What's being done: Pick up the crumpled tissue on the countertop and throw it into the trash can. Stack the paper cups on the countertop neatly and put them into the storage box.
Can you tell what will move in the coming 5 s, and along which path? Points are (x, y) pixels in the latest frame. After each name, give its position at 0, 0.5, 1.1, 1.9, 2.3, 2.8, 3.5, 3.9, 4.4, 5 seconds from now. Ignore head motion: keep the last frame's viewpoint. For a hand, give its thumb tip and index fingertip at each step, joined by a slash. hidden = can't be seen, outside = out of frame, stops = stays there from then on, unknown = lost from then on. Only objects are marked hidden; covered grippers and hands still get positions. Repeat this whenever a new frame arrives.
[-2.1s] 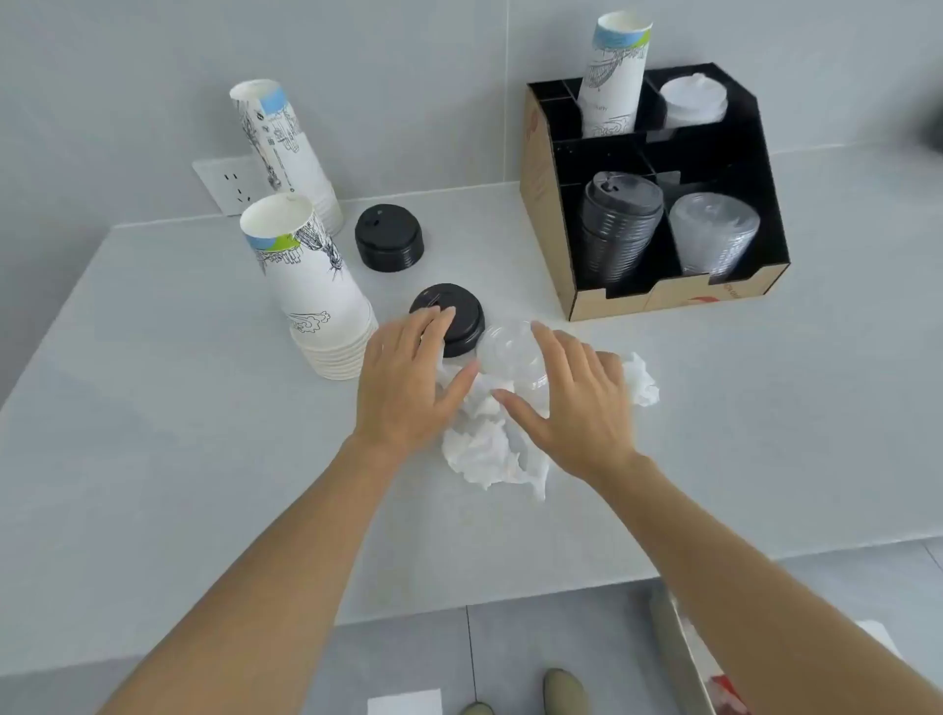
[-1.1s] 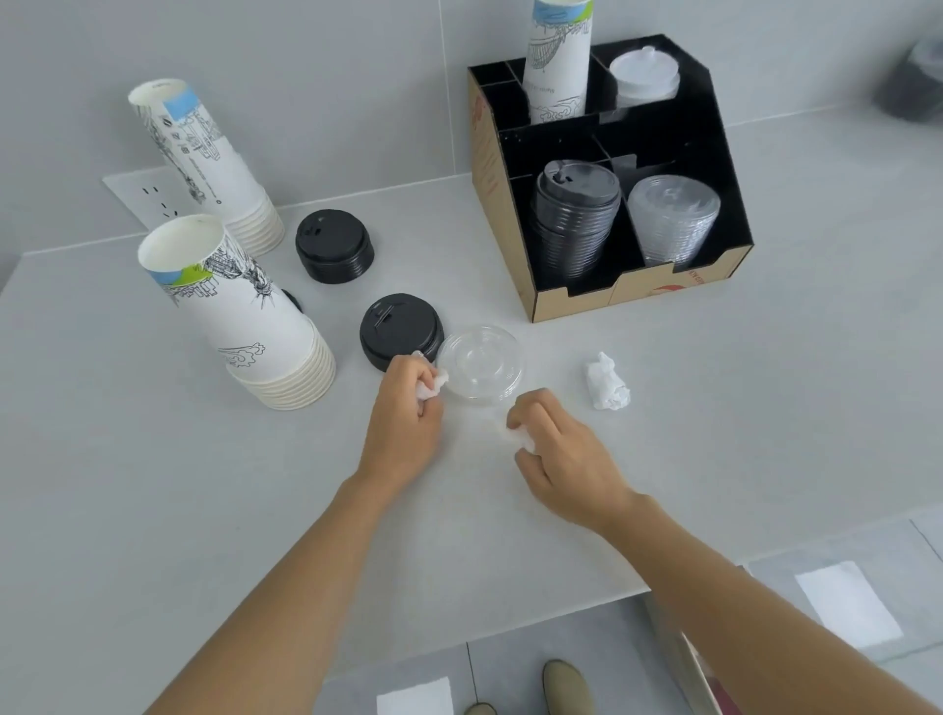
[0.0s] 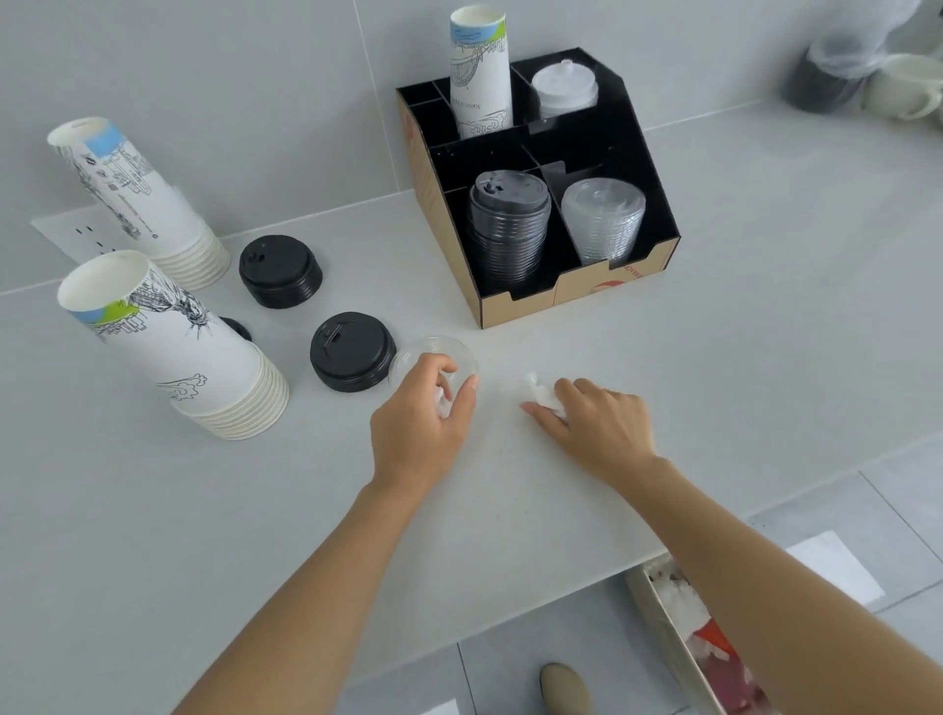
crumpled white tissue: (441, 394) (526, 420) (890, 542) (722, 609) hidden hidden hidden hidden hidden hidden
large crumpled white tissue: (544, 392) (683, 397) outside (751, 638) (721, 645) hidden hidden hidden hidden hidden
left hand: (471, 380)/(452, 372) (548, 391)/(527, 413) (909, 508)/(863, 521) (738, 608)/(721, 606) (738, 623)/(730, 579) (926, 659)/(908, 580) outside (706, 424)/(634, 304) (170, 225)/(68, 106) outside
right hand: (531, 399)/(579, 414) (654, 391)/(719, 437) outside (739, 633)/(755, 665) (734, 636)/(765, 623) (919, 657)/outside outside (867, 433)/outside (338, 220)/(401, 19) (30, 133)/outside

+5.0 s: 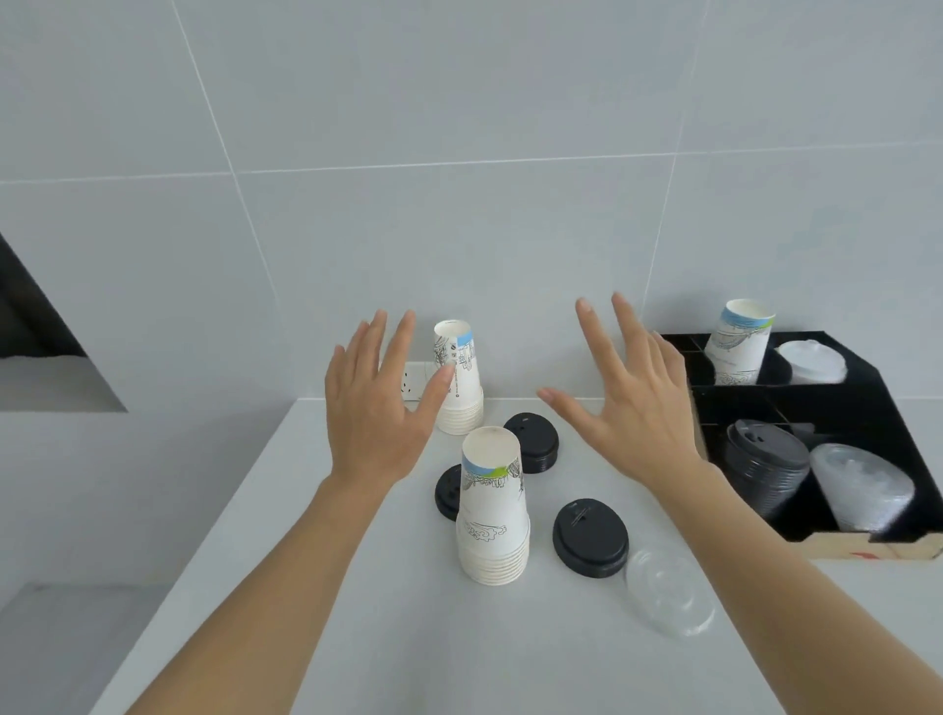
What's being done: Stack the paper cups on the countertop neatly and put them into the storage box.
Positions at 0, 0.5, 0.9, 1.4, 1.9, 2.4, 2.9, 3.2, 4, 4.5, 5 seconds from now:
paper cup stack with blue-green band: (492, 506) (492, 506) (492, 502) (493, 501) (495, 452) (494, 286) (445, 257) (446, 303) (456, 342) (460, 344) (480, 284)
paper cup stack with blue patch: (457, 376) (457, 376) (457, 376) (457, 376) (457, 376) (457, 376) (457, 376) (457, 376) (457, 376) (453, 386) (468, 347)
left hand: (442, 365)/(406, 312) (434, 447)/(412, 407) (477, 530)/(444, 469) (524, 560)/(474, 482) (536, 507)/(488, 439) (524, 349)/(478, 276) (475, 304)/(433, 251) (471, 347)/(434, 295) (407, 348)/(425, 352) (428, 362)/(455, 360) (444, 306)/(476, 303)
right hand: (543, 379)/(584, 299) (510, 419)/(535, 359) (481, 535)/(511, 438) (470, 546)/(508, 468) (480, 496)/(520, 415) (481, 329)/(522, 254) (431, 287)/(466, 232) (431, 329)/(463, 282) (492, 334)/(482, 344) (481, 348)/(458, 355) (506, 291)/(475, 298)

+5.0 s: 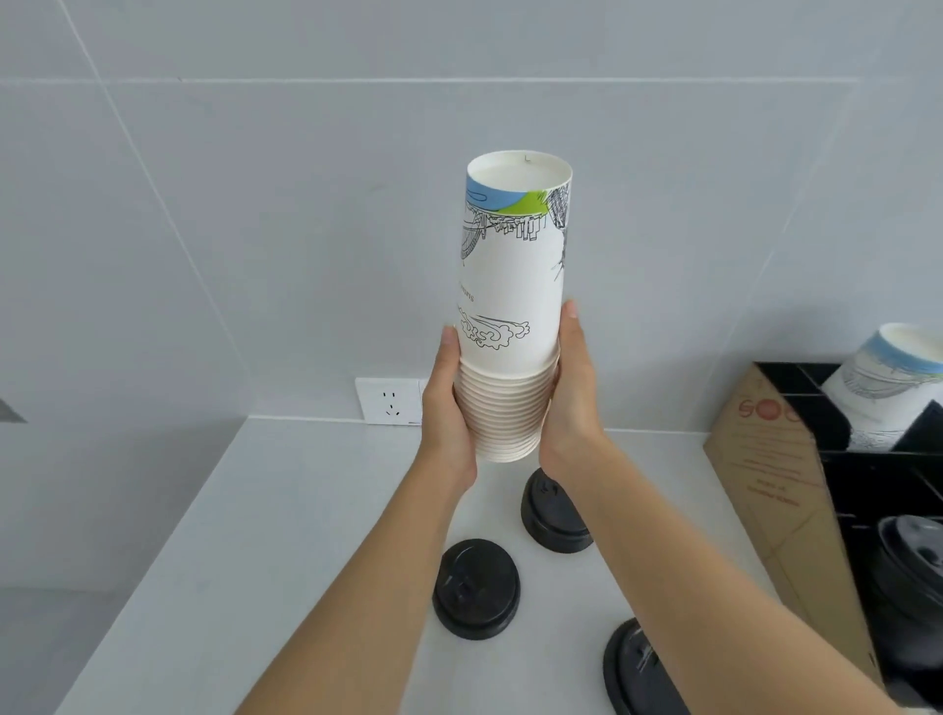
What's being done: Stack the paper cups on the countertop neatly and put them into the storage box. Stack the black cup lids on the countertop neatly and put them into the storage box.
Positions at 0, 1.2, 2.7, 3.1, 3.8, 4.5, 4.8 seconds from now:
paper cup stack with blue-green band: (513, 290) outside (907, 292) (902, 334) stops
paper cup stack with blue patch: (505, 436) outside (894, 425) (880, 420) stops
left hand: (455, 327)/(505, 320) outside (858, 334)/(861, 345) outside/(882, 228) (689, 423)/(597, 321) (473, 588)/(432, 489) (487, 632)/(429, 529)
right hand: (556, 306)/(503, 310) outside outside/(885, 332) outside (758, 411)/(837, 291) (459, 579)/(503, 470) (446, 602)/(490, 515)

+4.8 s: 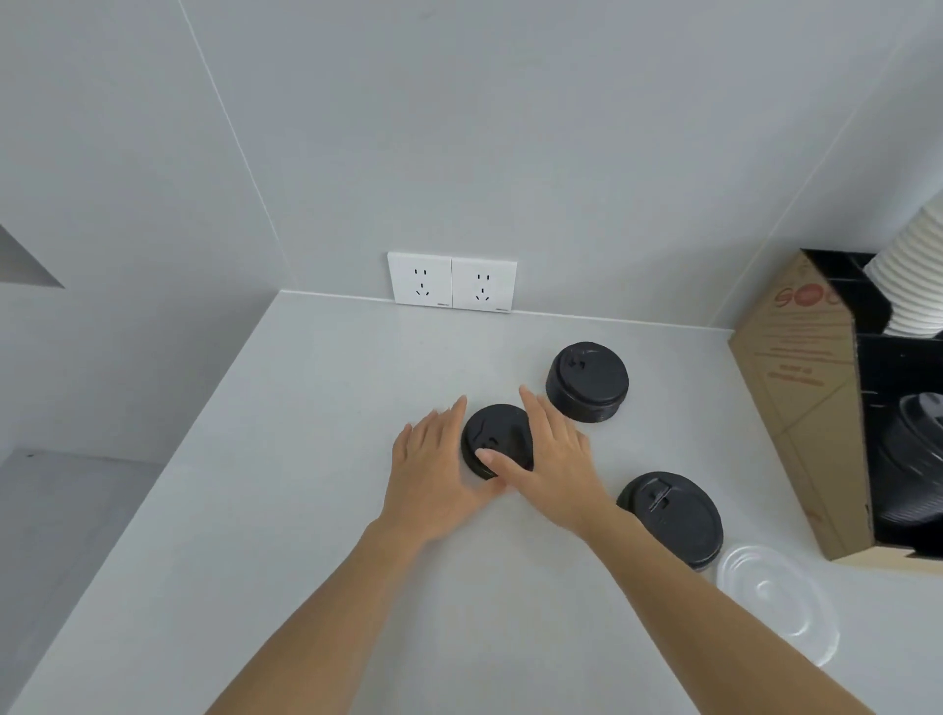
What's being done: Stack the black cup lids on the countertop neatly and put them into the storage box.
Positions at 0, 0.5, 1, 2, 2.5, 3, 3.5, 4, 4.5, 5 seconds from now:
short stack of black lids: (498, 439) (514, 436) (653, 454) (665, 509) (671, 502) (664, 381) (616, 339) (595, 361) (596, 364) (589, 346)
stack of black lids: (672, 517) (672, 517) (672, 517) (664, 544) (668, 539) (659, 421) (609, 379) (593, 391) (595, 395) (589, 381)
taller stack of black lids: (586, 380) (586, 380) (586, 380) (586, 380) (586, 380) (586, 380) (586, 380) (586, 380) (596, 406) (590, 391)
left hand: (516, 472)/(463, 390) (537, 472)/(490, 399) (684, 505)/(629, 410) (686, 575)/(644, 466) (704, 579)/(660, 462) (688, 406)/(640, 349) (604, 309)/(603, 313) (588, 332)/(589, 333) (596, 332)/(584, 336) (579, 324)/(577, 321)
right hand: (479, 447)/(521, 382) (505, 444)/(538, 388) (654, 444)/(684, 400) (661, 507)/(673, 465) (662, 502)/(673, 453) (660, 377)/(678, 330) (622, 310)/(628, 300) (600, 339)/(606, 332) (598, 344)/(603, 340) (604, 324)/(601, 320)

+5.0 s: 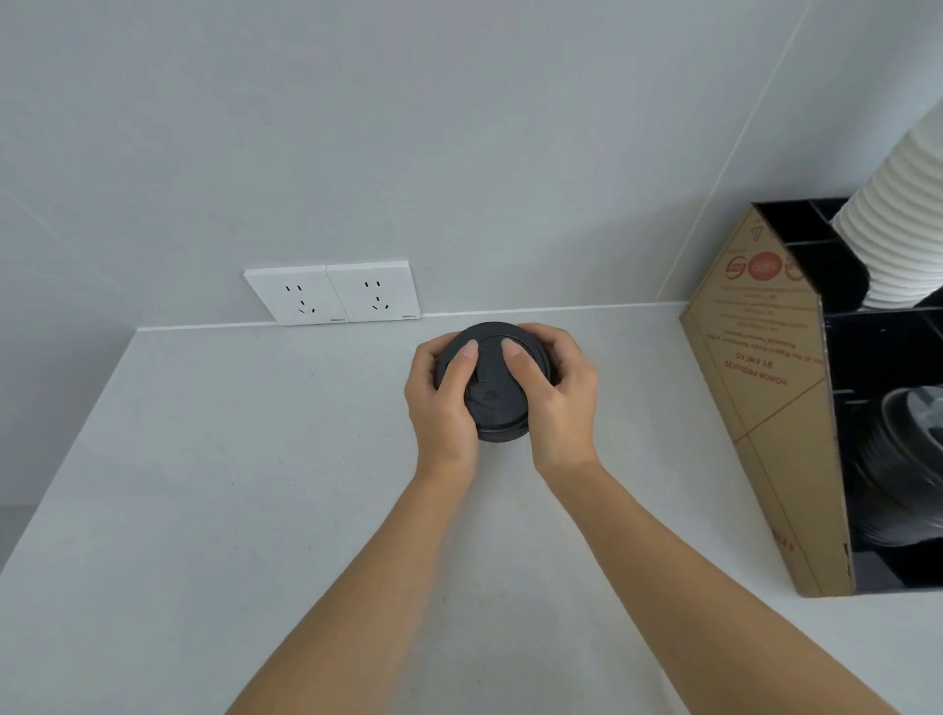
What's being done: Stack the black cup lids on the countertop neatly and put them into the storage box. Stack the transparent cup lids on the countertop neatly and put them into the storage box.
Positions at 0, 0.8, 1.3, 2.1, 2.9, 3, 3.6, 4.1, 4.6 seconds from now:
short stack of black lids: (492, 373) (780, 379) outside outside outside stops
stack of black lids: (498, 419) (776, 474) outside outside outside stops
taller stack of black lids: (500, 432) (797, 525) outside outside outside stops
transparent plastic lid: (722, 674) (722, 674) (722, 674) (722, 674) (722, 674) (722, 674) (722, 674) (722, 674) (720, 649)
left hand: (474, 347)/(475, 340) (694, 299)/(726, 307) outside outside outside outside outside outside/(721, 603) outside/(690, 601)
right hand: (506, 344)/(509, 331) (803, 317)/(806, 303) outside outside outside outside outside outside/(839, 615) outside/(782, 599)

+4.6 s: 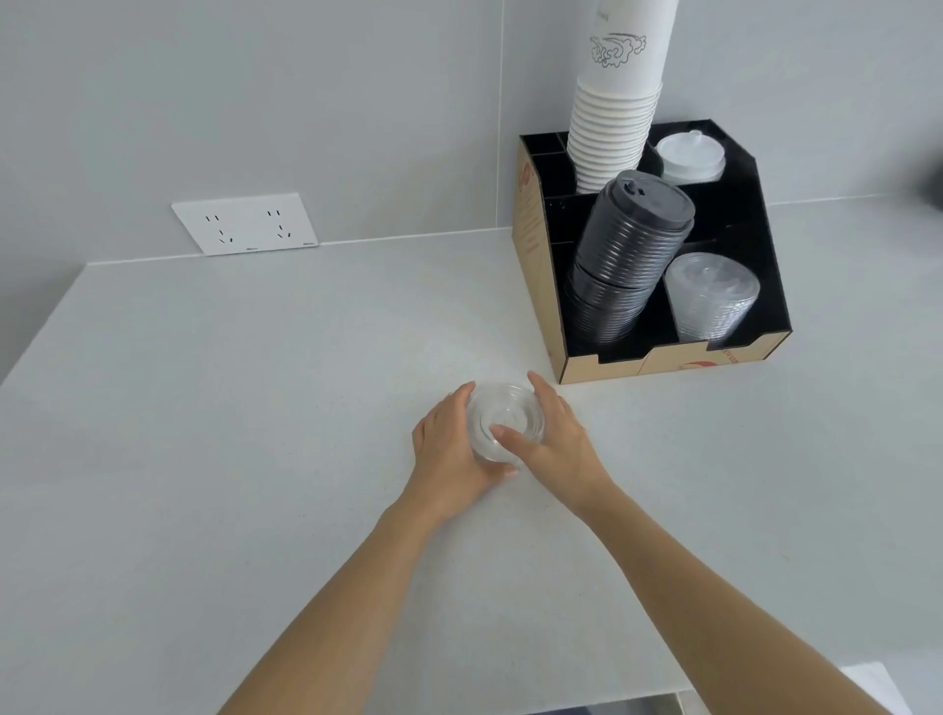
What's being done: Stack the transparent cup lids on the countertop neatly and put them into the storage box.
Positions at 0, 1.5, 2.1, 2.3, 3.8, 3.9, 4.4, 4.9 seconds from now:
paper cup stack with blue-green band: (622, 59) (622, 59) (622, 59) (622, 59) (622, 59) (622, 59) (622, 59) (633, 43)
transparent plastic lid: (504, 420) (748, 295) (715, 271) (706, 270) stops
left hand: (526, 459)/(471, 376) (773, 345)/(740, 256) (758, 292)/(697, 241) (757, 287)/(690, 242) (830, 239)/(771, 179) (872, 202)/(817, 130) (692, 63)/outside (659, 70)/outside
right hand: (492, 424)/(527, 369) (775, 295)/(797, 273) (736, 256)/(736, 234) (725, 259)/(728, 231) (764, 216)/(754, 181) (783, 186)/(773, 139) (755, 65)/(758, 3) (647, 74)/(661, 29)

